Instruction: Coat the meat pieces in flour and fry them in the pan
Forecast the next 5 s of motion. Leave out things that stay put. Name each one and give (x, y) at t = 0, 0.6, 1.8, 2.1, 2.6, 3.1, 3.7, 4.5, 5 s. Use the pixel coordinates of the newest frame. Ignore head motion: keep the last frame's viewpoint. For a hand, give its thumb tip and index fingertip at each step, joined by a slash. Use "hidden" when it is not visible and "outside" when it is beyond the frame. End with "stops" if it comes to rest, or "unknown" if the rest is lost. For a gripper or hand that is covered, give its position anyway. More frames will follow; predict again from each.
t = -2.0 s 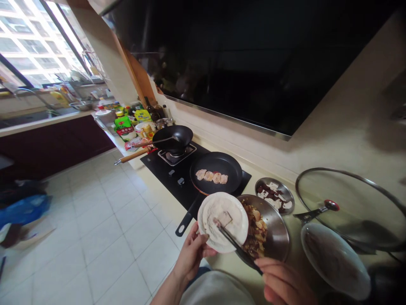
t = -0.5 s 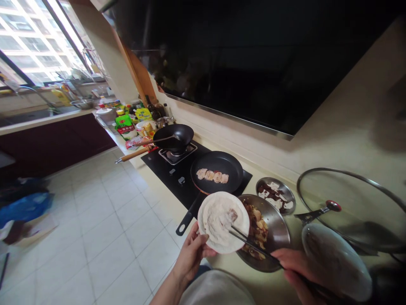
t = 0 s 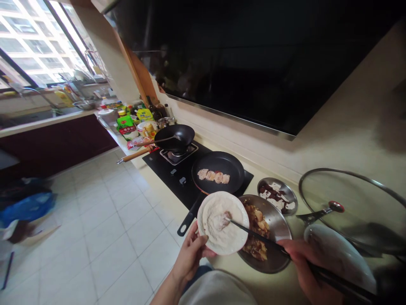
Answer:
white bowl of flour: (223, 223) (222, 224) (201, 203) (173, 209) (158, 213) (161, 216) (179, 209) (219, 235) (235, 229)
pair of black chopsticks: (291, 253) (286, 240) (262, 184) (234, 172) (224, 195) (227, 192) (308, 243) (316, 250) (303, 248)
slice of meat: (226, 218) (223, 225) (210, 177) (201, 173) (203, 183) stops
slice of meat: hidden hidden hidden hidden hidden hidden hidden (266, 215) (243, 220)
left hand: (210, 236)/(207, 219) (209, 235)/(206, 220) (188, 212)/(187, 204) (162, 222)/(158, 212) (148, 231)/(143, 219) (151, 232)/(146, 219) (167, 228)/(165, 211) (209, 252)/(200, 231) (222, 239)/(218, 225)
right hand: (291, 247)/(283, 247) (287, 230)/(280, 235) (262, 174)/(255, 182) (231, 164)/(231, 169) (224, 190)/(223, 194) (223, 187)/(222, 190) (310, 235)/(306, 240) (320, 241)/(312, 246) (318, 244)/(307, 249)

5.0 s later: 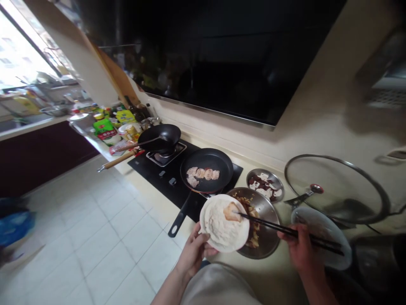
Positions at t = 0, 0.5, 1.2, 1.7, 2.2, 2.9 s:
white bowl of flour: (225, 223) (221, 222) (222, 225) (216, 218) (218, 220) (218, 224)
pair of black chopsticks: (287, 231) (280, 234) (266, 240) hidden hidden (264, 243)
slice of meat: (232, 213) (227, 213) (218, 215) hidden hidden (215, 214)
left hand: (212, 234)/(209, 222) (206, 234)/(205, 220) (207, 236)/(205, 221) (202, 230)/(200, 216) (203, 232)/(202, 218) (202, 235)/(201, 221)

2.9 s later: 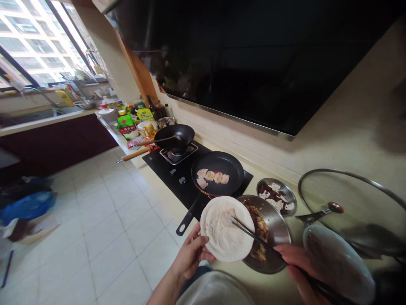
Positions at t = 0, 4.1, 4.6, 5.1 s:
white bowl of flour: (227, 229) hidden hidden (186, 230)
pair of black chopsticks: (280, 256) (227, 173) (233, 177) (260, 184)
slice of meat: (228, 218) (210, 188) stops
right hand: (292, 257)/(279, 253) (225, 169)/(224, 173) (230, 173)/(230, 177) (258, 180)/(256, 182)

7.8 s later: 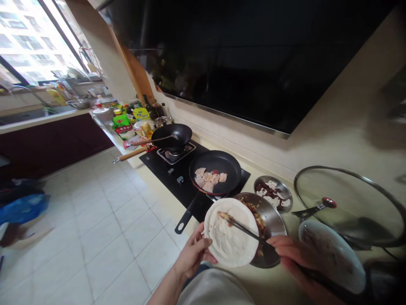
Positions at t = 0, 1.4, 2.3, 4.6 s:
white bowl of flour: (232, 232) (226, 229) (221, 224) (274, 206)
pair of black chopsticks: (280, 252) (285, 241) (287, 251) (338, 254)
slice of meat: (226, 218) (231, 218) (228, 212) (265, 202)
left hand: (215, 240)/(214, 223) (212, 236)/(211, 223) (208, 236)/(204, 221) (257, 207)/(257, 198)
right hand: (279, 256)/(272, 251) (284, 238)/(277, 238) (283, 244)/(275, 243) (351, 251)/(337, 251)

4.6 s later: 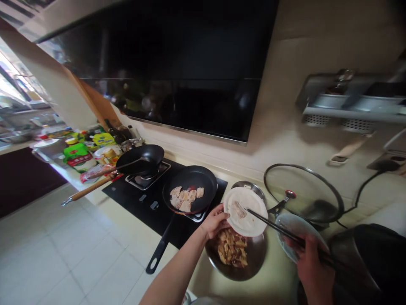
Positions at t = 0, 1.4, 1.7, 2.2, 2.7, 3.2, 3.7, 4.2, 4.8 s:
white bowl of flour: (246, 211) (210, 233) (197, 250) (198, 251) (197, 251) (197, 250) (198, 243) (192, 227) (188, 232)
pair of black chopsticks: (301, 242) (244, 194) (226, 192) (224, 202) (217, 196) (214, 193) (223, 196) (269, 230) (258, 215)
slice of meat: (239, 209) (204, 195) (195, 199) (195, 206) stops
left hand: (231, 216)/(231, 208) (194, 243)/(196, 235) (178, 265)/(181, 247) (179, 266)/(181, 247) (179, 265)/(182, 246) (179, 263)/(182, 246) (183, 258)/(184, 244) (180, 245)/(177, 230) (177, 251)/(173, 235)
right hand: (307, 236)/(300, 239) (245, 186)/(243, 192) (227, 185)/(228, 190) (222, 194)/(223, 200) (211, 192)/(213, 197) (209, 189)/(211, 194) (217, 189)/(218, 194) (267, 224)/(267, 230) (254, 206)/(254, 211)

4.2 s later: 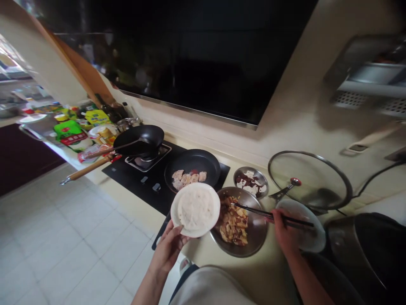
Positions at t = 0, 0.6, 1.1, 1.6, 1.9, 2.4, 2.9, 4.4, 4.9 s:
white bowl of flour: (195, 209) (192, 214) (205, 216) (224, 216) (228, 213) (230, 211) (228, 209) stops
pair of black chopsticks: (274, 216) (262, 201) (285, 221) (276, 230) (273, 241) (269, 240) (297, 230) (287, 229) hidden
slice of meat: hidden (234, 206) (239, 200) (220, 211) (225, 207) (234, 202) (236, 201) (227, 206) hidden
left hand: (184, 227)/(181, 212) (182, 232)/(177, 216) (194, 231)/(190, 219) (210, 228)/(208, 218) (215, 225)/(211, 215) (219, 223)/(215, 212) (216, 222)/(212, 211) stops
right hand: (273, 210)/(272, 215) (259, 192)/(258, 196) (289, 213)/(283, 218) (278, 224)/(272, 227) (271, 238)/(265, 237) (265, 246)/(262, 242) (302, 228)/(295, 228) (289, 222)/(283, 224) unknown

